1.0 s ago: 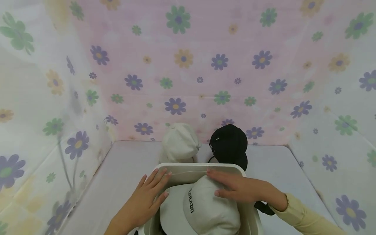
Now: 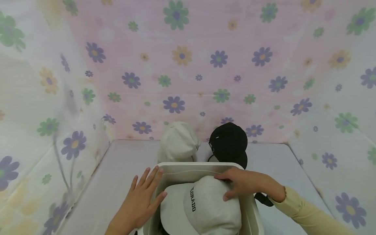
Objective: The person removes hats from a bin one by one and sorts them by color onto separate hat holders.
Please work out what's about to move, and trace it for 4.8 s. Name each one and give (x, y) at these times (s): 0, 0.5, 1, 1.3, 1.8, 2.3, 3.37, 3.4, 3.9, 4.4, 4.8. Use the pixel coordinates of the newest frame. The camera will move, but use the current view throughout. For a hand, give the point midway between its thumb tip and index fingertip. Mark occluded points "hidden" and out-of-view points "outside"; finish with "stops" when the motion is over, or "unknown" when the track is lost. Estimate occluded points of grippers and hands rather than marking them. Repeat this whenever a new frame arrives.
white baseball cap with black lettering: (201, 207) (202, 207) (202, 208) (202, 207) (203, 206) (204, 205) (207, 204) (207, 203) (213, 181) (211, 151) (201, 134)
right hand: (213, 189) (214, 194) (217, 196) (219, 194) (215, 189) (214, 182) (213, 179) (213, 178) (221, 156) (216, 124) (202, 106)

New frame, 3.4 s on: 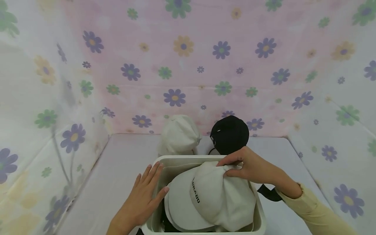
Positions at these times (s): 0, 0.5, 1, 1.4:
white baseball cap with black lettering: (211, 196) (217, 174) (215, 144) (205, 128)
right hand: (216, 171) (225, 149) (220, 117) (205, 99)

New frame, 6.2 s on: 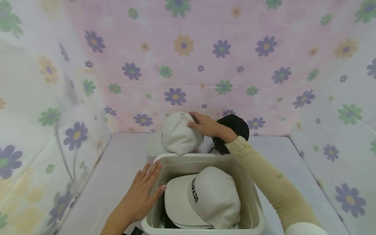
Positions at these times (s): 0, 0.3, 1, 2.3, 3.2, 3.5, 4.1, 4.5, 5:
left hand: (159, 174) (152, 166) (137, 143) (153, 142) (154, 145) (156, 148) (149, 155) (143, 155) (144, 151)
right hand: (183, 118) (191, 117) (194, 127) (191, 128) (192, 132) (191, 135) (196, 139) (201, 143) (208, 156)

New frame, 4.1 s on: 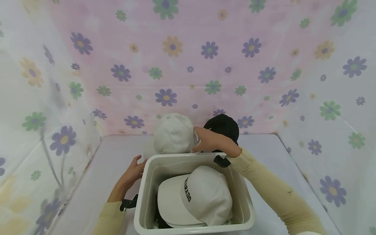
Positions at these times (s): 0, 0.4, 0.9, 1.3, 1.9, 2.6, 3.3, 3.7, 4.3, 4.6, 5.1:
white baseball cap with black lettering: (196, 196) (196, 196) (196, 196) (196, 196) (196, 196) (197, 196) (198, 193) (199, 189) (197, 195) (196, 198) (196, 198)
left hand: (141, 157) (134, 157) (135, 153) (145, 166) (152, 177) stops
right hand: (187, 139) (191, 142) (199, 155) (202, 175) (208, 182) (213, 185) (209, 170) (206, 161) (197, 173) (197, 183) (195, 181)

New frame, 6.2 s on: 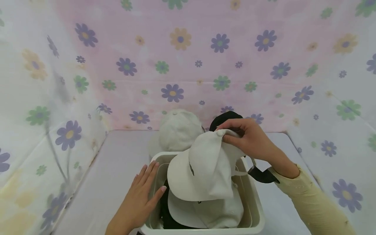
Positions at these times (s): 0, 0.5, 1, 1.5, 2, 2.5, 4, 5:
white baseball cap with black lettering: (204, 167) (196, 130) (179, 118) (175, 126) stops
right hand: (214, 137) (207, 98) (185, 91) (177, 105) (176, 110) (175, 118) (175, 116) (194, 121)

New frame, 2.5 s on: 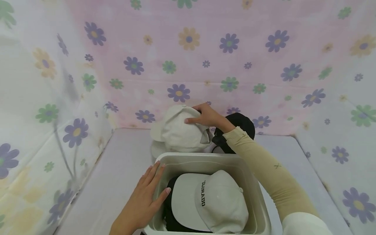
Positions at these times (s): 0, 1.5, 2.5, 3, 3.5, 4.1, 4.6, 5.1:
left hand: (163, 176) (161, 176) (131, 138) (144, 130) (142, 132) (151, 129) stops
right hand: (181, 118) (181, 116) (200, 122) (199, 123) (200, 124) (200, 129) (201, 129) (201, 124)

